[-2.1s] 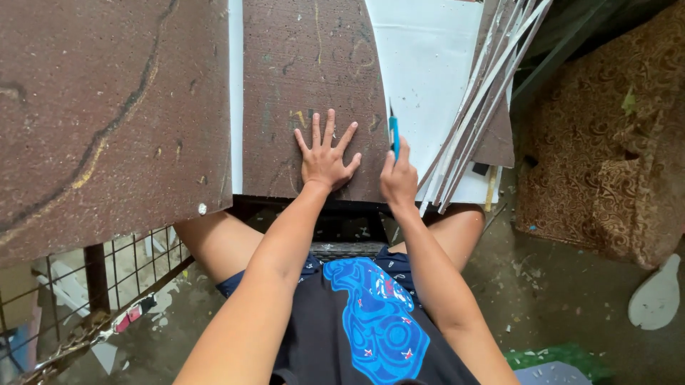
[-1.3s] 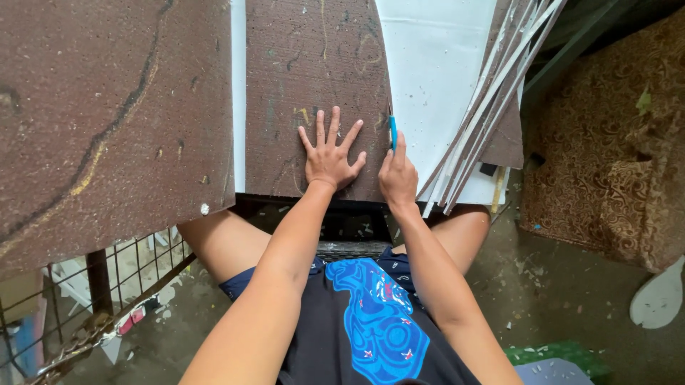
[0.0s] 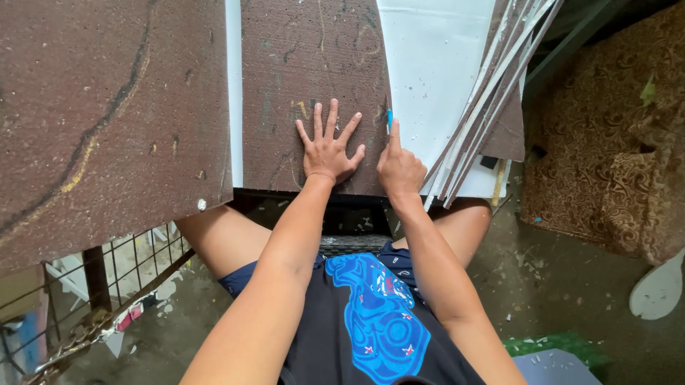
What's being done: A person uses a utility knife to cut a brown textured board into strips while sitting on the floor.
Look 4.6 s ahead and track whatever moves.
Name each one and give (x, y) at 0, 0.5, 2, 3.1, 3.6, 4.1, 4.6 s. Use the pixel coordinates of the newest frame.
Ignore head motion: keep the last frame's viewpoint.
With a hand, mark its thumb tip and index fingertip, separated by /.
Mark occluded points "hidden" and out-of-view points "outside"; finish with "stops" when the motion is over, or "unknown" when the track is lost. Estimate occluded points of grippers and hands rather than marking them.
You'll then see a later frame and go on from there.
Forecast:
blue utility knife: (390, 122) (389, 123) (390, 135) (392, 148) (392, 156) (394, 165) (396, 165)
left hand: (362, 148)/(360, 115) (363, 148)/(360, 115) (363, 147)/(360, 114) (363, 147)/(360, 114) (364, 147)/(360, 113) (364, 146)/(361, 112) (362, 201)/(374, 158)
right hand: (388, 148)/(393, 119) (387, 150)/(394, 121) (389, 165)/(397, 136) (390, 178)/(398, 149) (390, 185)/(398, 157) (391, 193)/(400, 165) (394, 192)/(402, 164)

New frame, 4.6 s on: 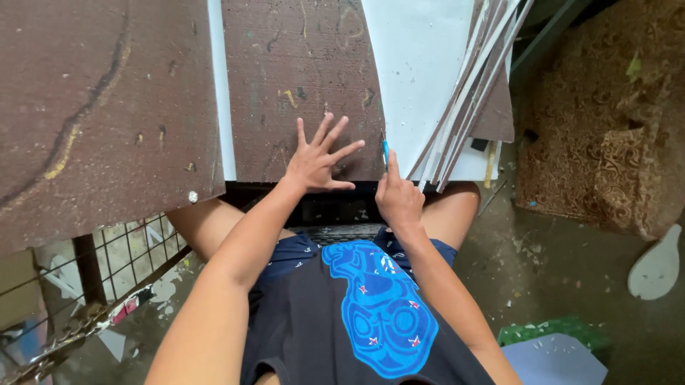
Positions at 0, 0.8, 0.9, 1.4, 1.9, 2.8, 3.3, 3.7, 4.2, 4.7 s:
blue utility knife: (385, 151) (384, 140) (385, 140) (384, 142) (385, 148) (388, 171) (390, 185) (403, 204) (394, 113) (394, 167)
narrow brown textured board: (303, 56) (300, 57) (299, 56) (300, 56) (302, 58) (303, 62) (304, 66) (305, 63) (302, 53) (312, 99)
left hand: (353, 189)/(364, 145) (350, 176)/(361, 138) (350, 176)/(360, 138) (350, 176)/(359, 136) (350, 176)/(359, 137) (350, 175)/(361, 137) (352, 176)/(362, 136) (352, 177)/(363, 136) (286, 111)/(260, 89) (283, 145)/(258, 124)
right hand: (385, 178)/(391, 150) (385, 166)/(390, 139) (386, 166)/(391, 140) (386, 169)/(392, 142) (387, 177)/(393, 148) (388, 199)/(394, 170) (390, 213)/(396, 184) (403, 225)/(408, 194) (392, 129)/(391, 129) (389, 184)/(391, 179)

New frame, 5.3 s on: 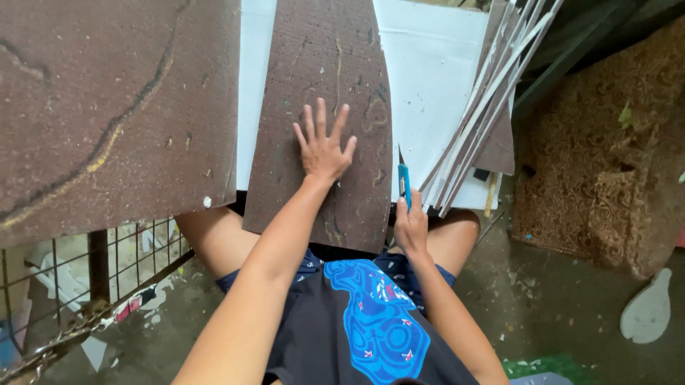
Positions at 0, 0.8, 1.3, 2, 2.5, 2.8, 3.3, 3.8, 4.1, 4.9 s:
blue utility knife: (404, 181) (370, 11) (370, 13) (368, 10) (368, 10) (370, 15) (373, 30) (376, 45) (378, 53) (388, 59)
right hand: (401, 199)/(401, 191) (372, 39)/(376, 8) (372, 40)/(377, 9) (371, 37)/(375, 7) (371, 38)/(377, 11) (373, 42)/(378, 17) (378, 56)/(381, 34) (379, 71)/(383, 50) (382, 79)/(385, 58) (391, 82)/(394, 59)

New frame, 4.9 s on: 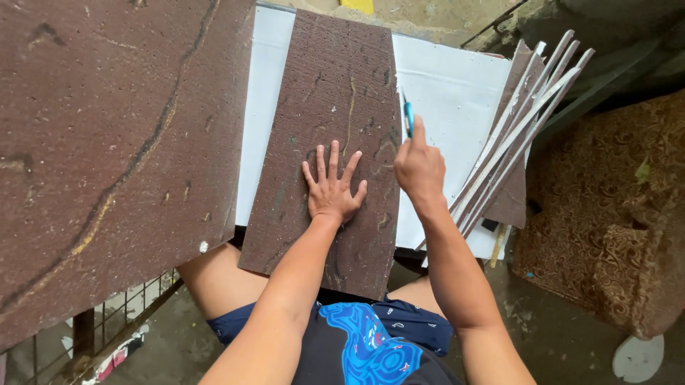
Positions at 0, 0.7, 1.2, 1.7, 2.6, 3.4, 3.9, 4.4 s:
blue utility knife: (408, 117) (394, 56) (391, 55) (391, 58) (398, 110) (401, 131) (402, 141) (402, 156)
right hand: (409, 141)/(414, 116) (392, 82)/(397, 54) (391, 82)/(396, 54) (394, 83)/(398, 62) (400, 135)/(404, 117) (402, 152)/(406, 136) (401, 163)/(406, 146) (403, 178)/(407, 160)

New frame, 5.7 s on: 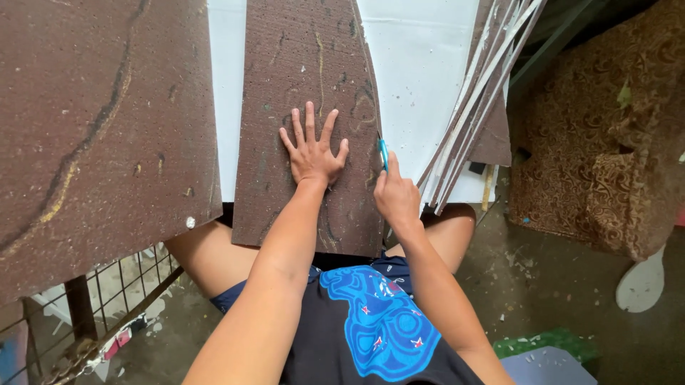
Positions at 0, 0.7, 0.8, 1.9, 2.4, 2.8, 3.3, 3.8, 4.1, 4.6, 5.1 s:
blue utility knife: (383, 153) (412, 142) (410, 129) (388, 110) (382, 106) (384, 114) (387, 132) (389, 149) (391, 162) (393, 177) (393, 180)
narrow brown textured board: (309, 105) (314, 106) (315, 96) (309, 90) (308, 92) (309, 93) (308, 92) (310, 91) (310, 96) (312, 96) (313, 89)
left hand: (345, 142)/(335, 110) (298, 137)/(279, 110) (298, 130)/(280, 104) (349, 166)/(330, 127) (353, 183)/(330, 127) (355, 184)/(331, 127) (354, 183)/(330, 127) (355, 183)/(330, 127) (355, 182)/(329, 127) (357, 183)/(330, 127) (362, 222)/(361, 167)
right hand: (382, 175)/(389, 154) (405, 158)/(409, 149) (405, 146)/(409, 137) (386, 125)/(389, 107) (384, 124)/(385, 102) (384, 131)/(385, 110) (387, 151)/(388, 130) (389, 168)/(391, 147) (391, 179)/(392, 158) (393, 194)/(396, 172) (394, 198)/(396, 174)

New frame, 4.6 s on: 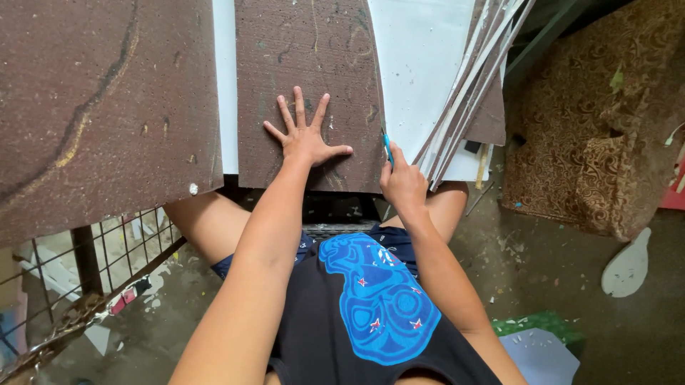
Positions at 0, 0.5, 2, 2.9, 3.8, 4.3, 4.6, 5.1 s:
blue utility knife: (387, 149) (388, 151) (386, 132) (387, 156) (424, 177) (405, 98) (440, 121) (522, 125)
narrow brown textured board: (309, 63) (310, 56) (306, 44) (309, 55) (310, 53) (311, 57) (316, 68) (320, 80)
thin brown and white strip: hidden hidden hidden hidden (384, 70) (383, 71) (408, 64) (502, 73)
left hand: (352, 153)/(327, 97) (356, 193)/(356, 137) (354, 173)/(350, 125) (355, 174)/(351, 125) (342, 147)/(324, 107) (294, 127)/(260, 93) (296, 147)/(266, 117) (298, 151)/(269, 122)
right hand: (388, 165)/(390, 144) (388, 168)/(391, 146) (387, 152)/(390, 128) (386, 175)/(391, 154) (408, 193)/(419, 204) (384, 118)/(394, 120) (419, 134)/(425, 140) (492, 130)/(496, 137)

